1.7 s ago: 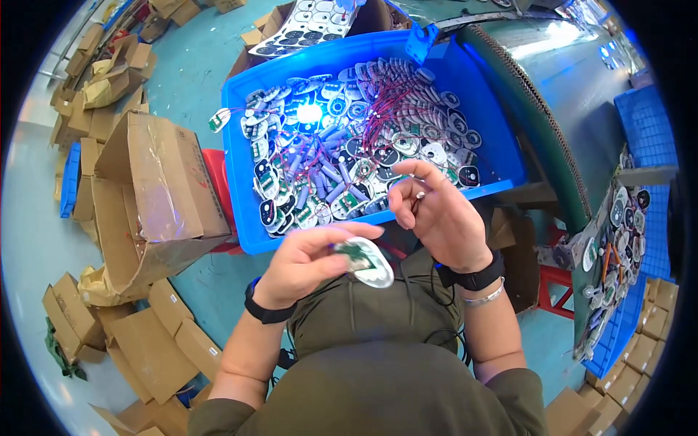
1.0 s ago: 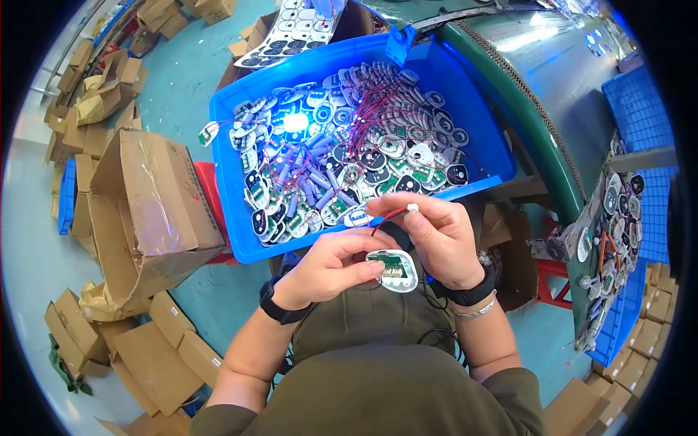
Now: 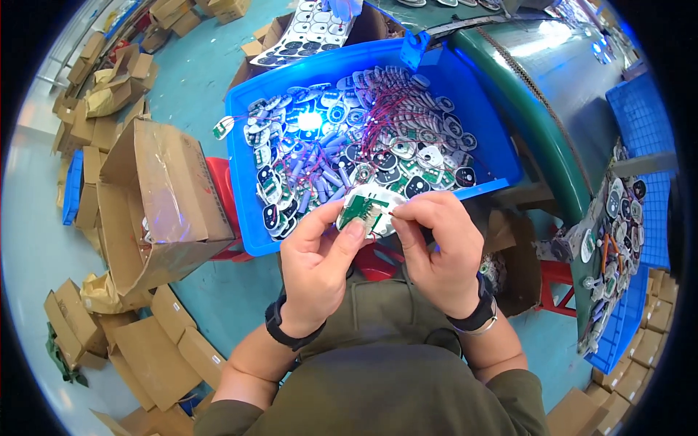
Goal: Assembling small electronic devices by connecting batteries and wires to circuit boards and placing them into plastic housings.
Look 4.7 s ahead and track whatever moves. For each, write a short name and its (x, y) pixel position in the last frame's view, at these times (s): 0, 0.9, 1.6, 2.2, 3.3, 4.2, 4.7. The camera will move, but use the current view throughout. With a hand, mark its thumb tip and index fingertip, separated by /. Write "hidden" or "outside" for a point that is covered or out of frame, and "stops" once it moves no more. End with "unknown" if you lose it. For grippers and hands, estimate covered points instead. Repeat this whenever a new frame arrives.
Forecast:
white oval housing with green circuit board: (371, 210) (386, 232) (379, 224) (383, 218) (379, 224) (215, 208) (228, 180)
purple battery with wire lead: hidden (385, 275) (385, 268) (392, 269) hidden (293, 241) (285, 228)
round LED module with red wires: hidden hidden hidden hidden hidden (363, 266) (395, 207)
left hand: (350, 227)/(354, 198) (376, 257)/(370, 217) (374, 245)/(364, 211) (376, 234)/(372, 205) (372, 245)/(366, 214) (177, 231)/(184, 194) (210, 192)/(213, 174)
right hand: (399, 220)/(401, 210) (410, 234)/(415, 225) (405, 228)/(404, 213) (408, 224)/(408, 210) (396, 235)/(402, 228) (367, 263)/(357, 247) (407, 219)/(411, 205)

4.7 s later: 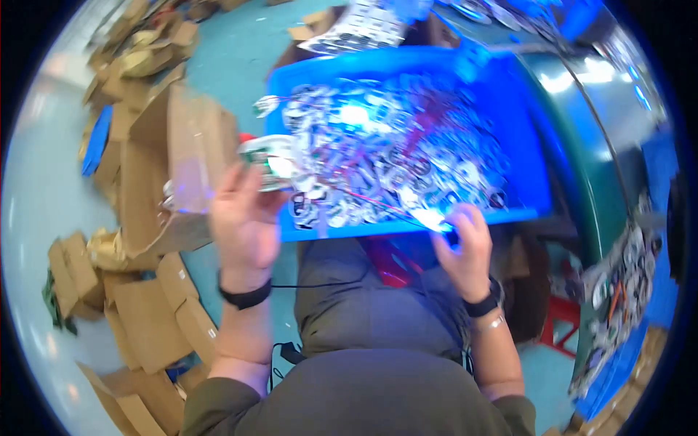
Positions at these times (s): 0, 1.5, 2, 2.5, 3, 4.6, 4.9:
white oval housing with green circuit board: (273, 161) (282, 81) (276, 86) (283, 81) stops
round LED module with red wires: (433, 220) (382, 102) (371, 110) (363, 103) stops
white oval housing with green circuit board: hidden hidden hidden hidden hidden (368, 252) (373, 232)
left hand: (251, 170)/(257, 153) (277, 79)/(277, 79) (271, 85)/(269, 86) (267, 96)/(262, 96) (321, 195)/(314, 187) (366, 256)/(374, 237) (368, 231)/(371, 218)
right hand: (440, 233)/(446, 221) (379, 109)/(386, 96) (376, 121)/(377, 112) (415, 140)/(409, 137) (444, 188)/(438, 185) (410, 234)/(406, 221) (466, 187)/(473, 175)

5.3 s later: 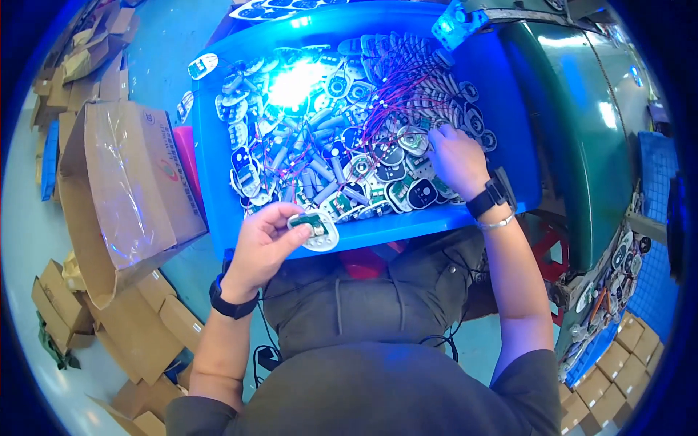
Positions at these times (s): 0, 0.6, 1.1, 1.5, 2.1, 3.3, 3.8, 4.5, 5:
white oval housing with green circuit board: (314, 230) (309, 237) (314, 213) (334, 250) (335, 262) (331, 261) (329, 267) (334, 276) (341, 279)
purple battery with wire lead: hidden (347, 175) (354, 225) (362, 294) hidden hidden hidden hidden hidden
left hand: (307, 232)/(308, 214) (298, 235)/(299, 218) (289, 216)/(289, 201) (323, 265)/(310, 231) (322, 277)/(310, 240) (312, 264)/(315, 229) (317, 281)/(290, 222) (319, 290)/(299, 233) (329, 298)/(311, 256)
right hand: (434, 157)/(431, 143) (346, 162)/(348, 165) (364, 232)/(359, 220) (367, 260)/(365, 251) (365, 271)/(366, 271) (362, 273)/(362, 268) (360, 286)/(357, 284) (365, 289)/(358, 293) (369, 301)/(363, 292)

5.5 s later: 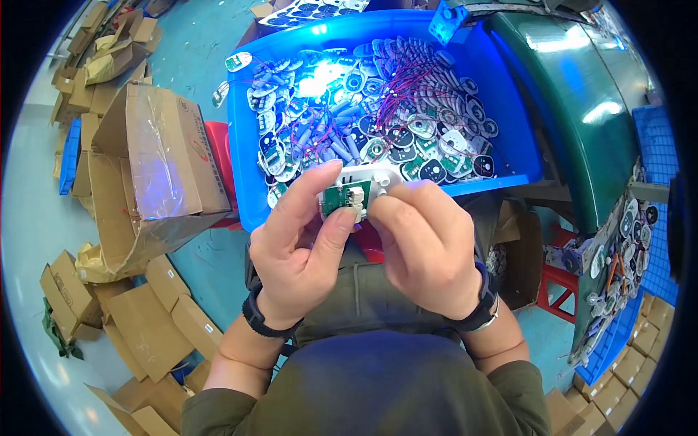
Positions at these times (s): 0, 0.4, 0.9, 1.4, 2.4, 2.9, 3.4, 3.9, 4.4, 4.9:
white oval housing with green circuit board: (358, 193) (354, 189) (312, 152) (327, 157) (338, 175) (378, 206) (323, 209) (283, 196) (363, 210) (358, 201)
purple battery with wire lead: hidden hidden hidden hidden hidden hidden hidden (323, 203) (393, 232) (358, 235)
round LED module with red wires: hidden hidden hidden hidden hidden (365, 151) (381, 169) (388, 168) (375, 145) (373, 148)
left hand: (349, 217)/(331, 165) (348, 209)/(332, 160) (292, 159)/(281, 126) (311, 163)/(299, 137) (325, 182)/(317, 152) (344, 199)/(341, 135) (291, 193)/(305, 148) (251, 187)/(264, 149) (341, 193)/(357, 163) (330, 191)/(335, 161)
right hand: (384, 216)/(378, 205) (371, 225)/(373, 206) (492, 146)/(493, 143) (477, 158)/(478, 158) (501, 104)/(490, 90) (403, 158)/(393, 143) (398, 168)/(398, 161) (403, 163)/(402, 159) (373, 170)/(350, 171) (395, 185)/(395, 176)

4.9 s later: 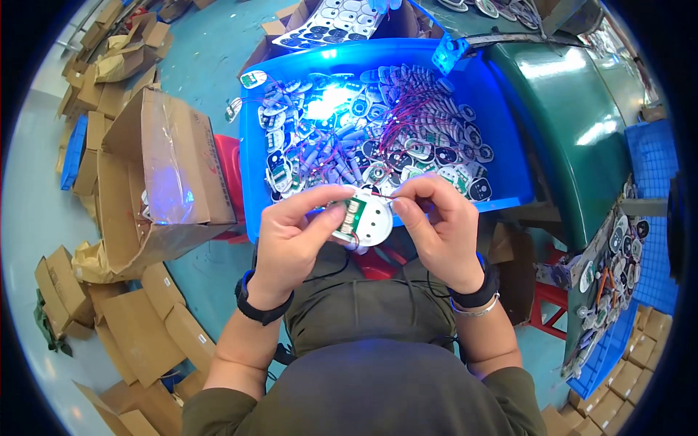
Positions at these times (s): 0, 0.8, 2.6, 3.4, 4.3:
left hand: (338, 210)/(343, 183) (354, 220)/(357, 200) (351, 228)/(348, 191) (349, 227)/(344, 191) (347, 239)/(345, 203)
right hand: (395, 206)/(396, 198) (384, 219)/(389, 212) (387, 223)/(390, 218) (382, 217)/(385, 211) (383, 244)/(381, 217)

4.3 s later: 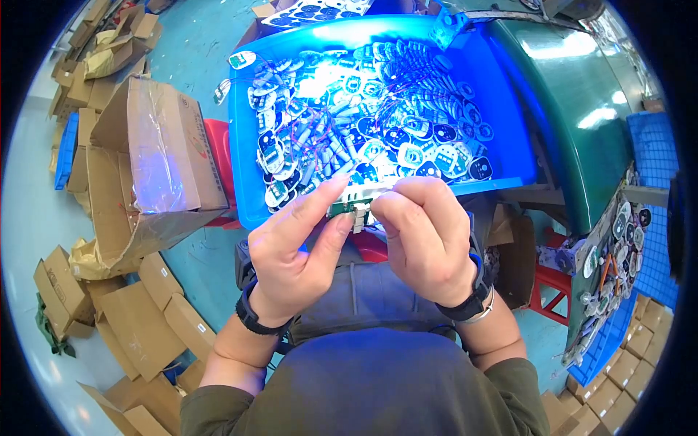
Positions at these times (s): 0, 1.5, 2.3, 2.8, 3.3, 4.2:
white oval housing with green circuit board: (358, 204) (255, 78) (272, 30) (271, 13) (231, 78) (231, 105)
round LED module with red wires: (372, 153) hidden hidden (351, 98) (350, 87) (340, 99)
left hand: (344, 219)/(340, 179) (243, 76)/(242, 71) (260, 25)/(260, 15) (237, 9)/outside (220, 75)/(219, 68) (216, 103)/(211, 99)
right hand: (383, 223)/(381, 194) (426, 164)/(427, 160) (396, 149)/(398, 143) (333, 104)/(343, 80) (347, 96)/(343, 80) (347, 113)/(341, 101)

